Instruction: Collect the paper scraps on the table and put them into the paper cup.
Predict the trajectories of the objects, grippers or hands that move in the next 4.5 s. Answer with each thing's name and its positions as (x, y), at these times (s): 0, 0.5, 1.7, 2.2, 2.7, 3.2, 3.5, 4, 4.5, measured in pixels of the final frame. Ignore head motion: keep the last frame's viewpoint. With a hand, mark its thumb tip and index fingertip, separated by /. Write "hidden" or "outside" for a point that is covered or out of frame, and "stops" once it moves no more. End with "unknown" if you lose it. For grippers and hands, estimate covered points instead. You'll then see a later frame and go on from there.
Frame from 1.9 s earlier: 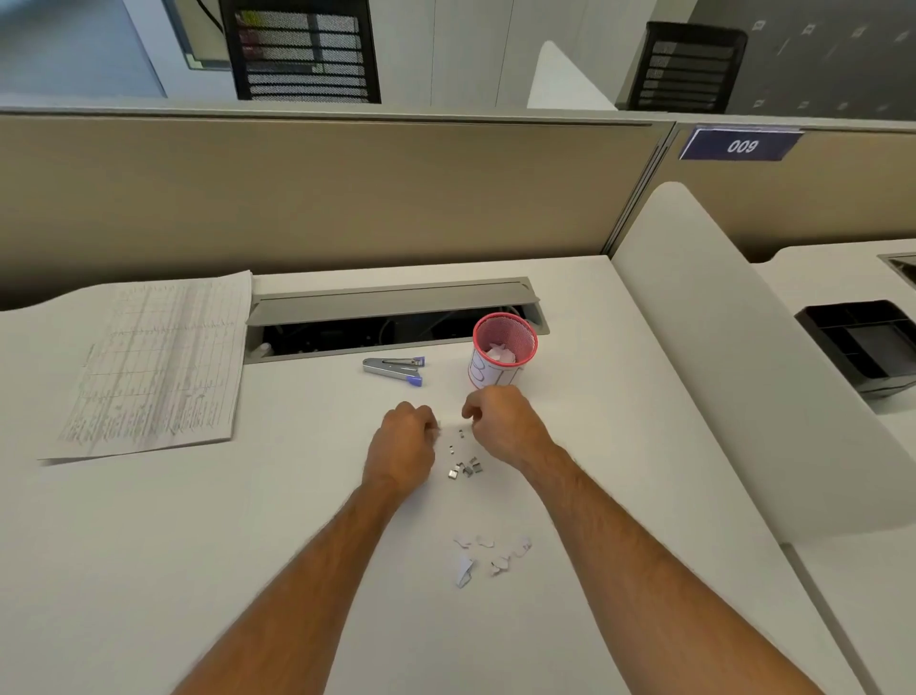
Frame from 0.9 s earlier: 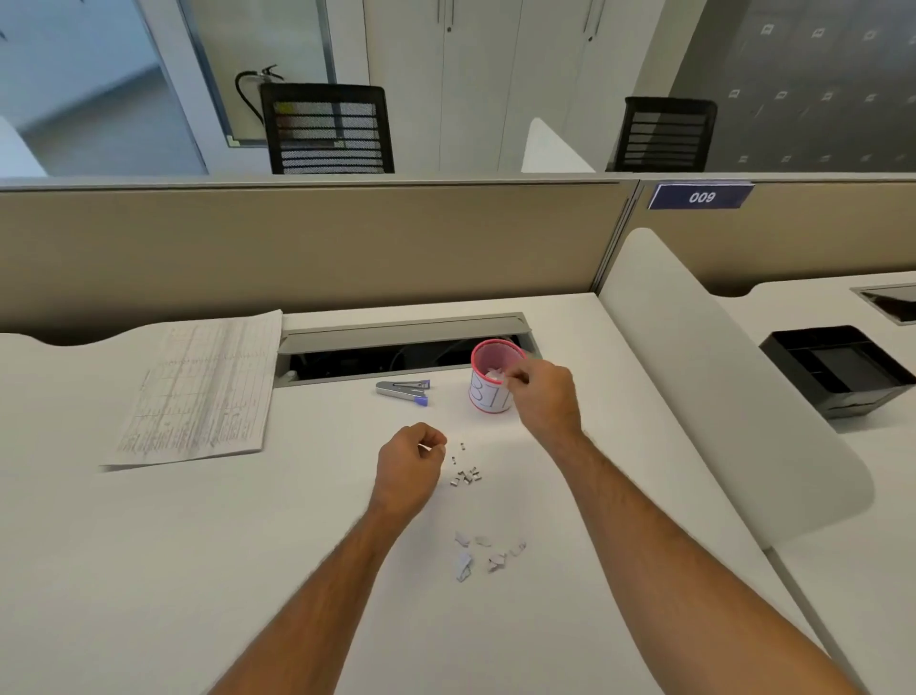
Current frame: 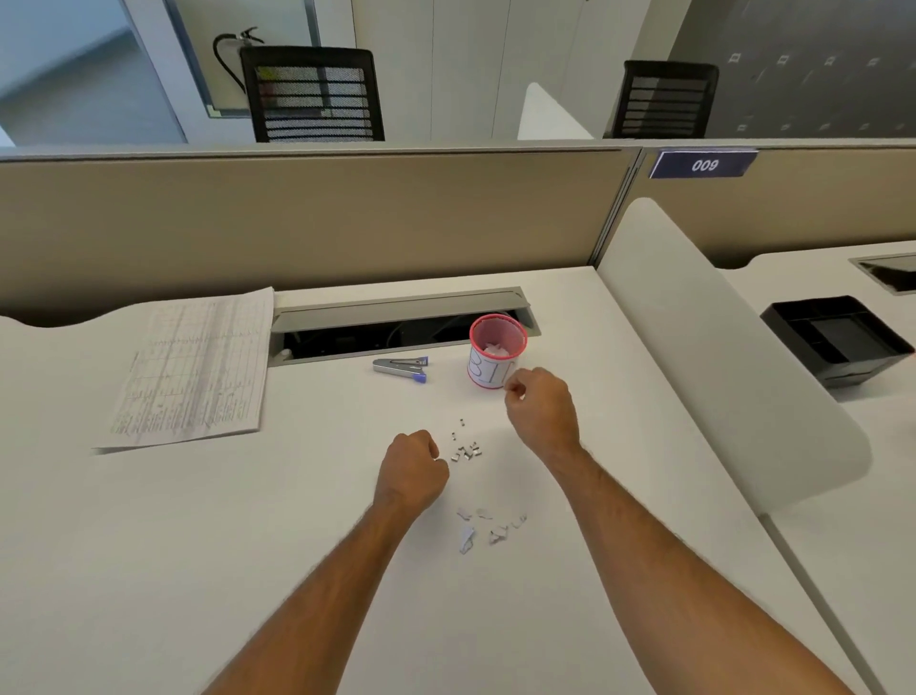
white paper scraps: (488, 532) (488, 532) (466, 524) (496, 440) (498, 333) hidden hidden hidden hidden
thin white paper scrap: hidden hidden hidden (475, 515) (475, 515) (475, 515) (475, 515) (497, 503) (498, 455)
left hand: (433, 461)/(433, 454) (453, 526)/(461, 519) (415, 523)/(428, 489) (424, 470)/(437, 442) (433, 401)/(441, 386) (438, 395)/(439, 389) (463, 479)/(458, 471) (474, 512)/(466, 498) (472, 512)/(470, 521)
right hand: (518, 393)/(510, 395) (533, 521)/(520, 506) (479, 525)/(469, 527) (506, 447)/(500, 446) (507, 332)/(502, 333) (508, 328)/(503, 320) (505, 403)/(487, 401) (523, 506)/(495, 499) (510, 522)/(500, 502)

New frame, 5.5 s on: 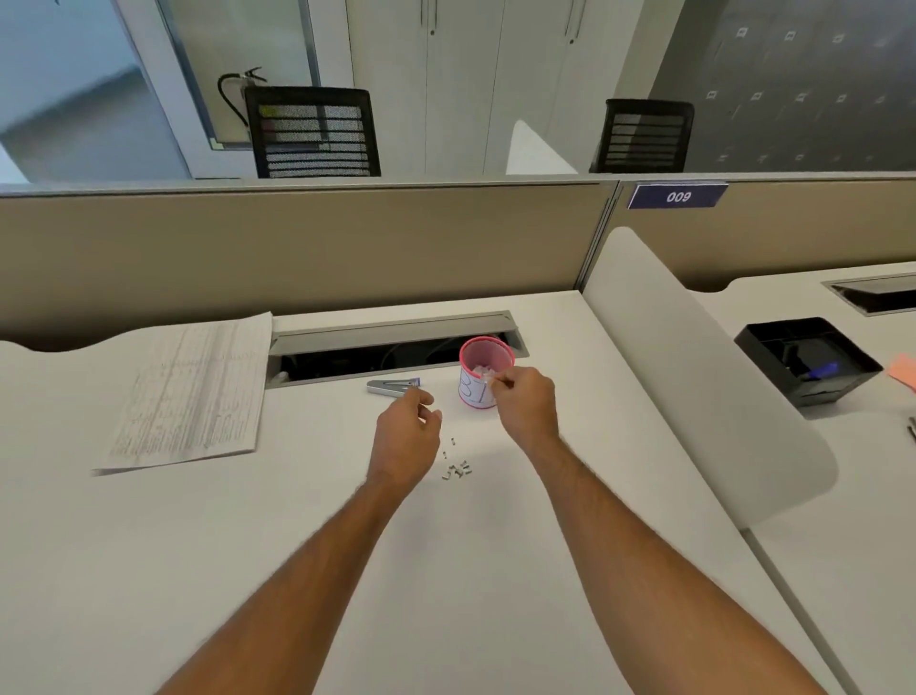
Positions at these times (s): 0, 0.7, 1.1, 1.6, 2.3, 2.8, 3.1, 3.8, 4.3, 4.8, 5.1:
left hand: (431, 407)/(429, 402) (409, 426)/(418, 405) (425, 459)/(431, 424) (429, 472)/(442, 445) (402, 450)/(419, 442) (402, 448)/(420, 440) (402, 446)/(418, 438) (415, 408)/(427, 400) (408, 403)/(418, 396) (406, 412)/(417, 405) (444, 457)/(427, 451)
right hand: (496, 379)/(492, 384) (486, 357)/(481, 350) (465, 445)/(451, 428) (471, 462)/(457, 459) (446, 470)/(445, 463) (441, 473)/(447, 463) (447, 466)/(448, 460) (471, 384)/(467, 383) (478, 344)/(484, 345) (488, 333)/(487, 336) (466, 390)/(455, 391)

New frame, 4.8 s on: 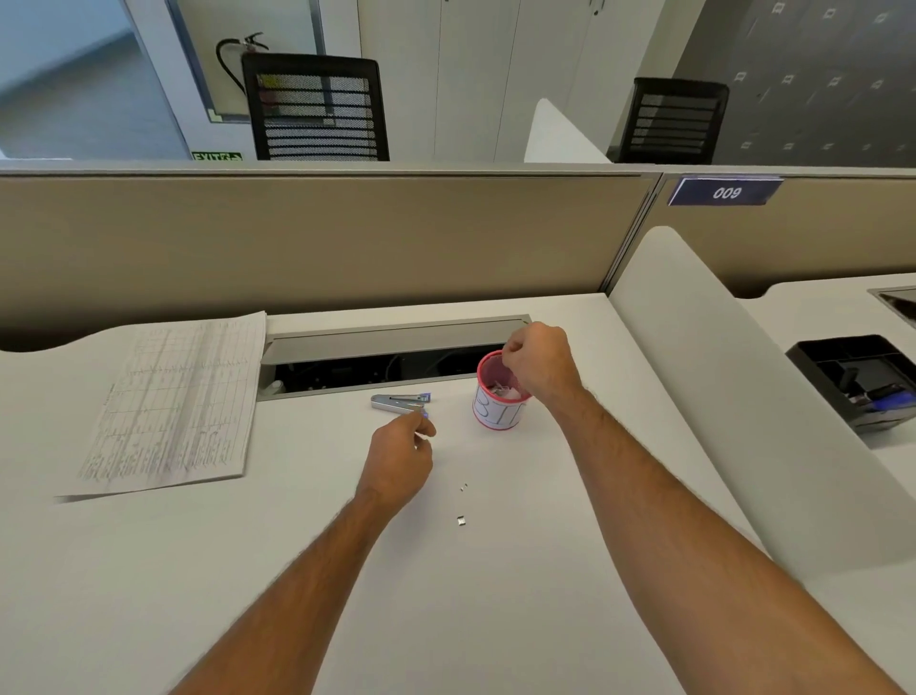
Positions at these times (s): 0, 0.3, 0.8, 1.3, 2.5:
left hand: (415, 437)/(428, 429) (458, 493)/(439, 484) (456, 515)/(448, 515) (412, 496)/(420, 490) (414, 417)/(424, 415)
right hand: (512, 351)/(509, 352) (486, 417)/(473, 417) (481, 502)/(462, 488) (466, 504)/(458, 487) (504, 377)/(506, 378)

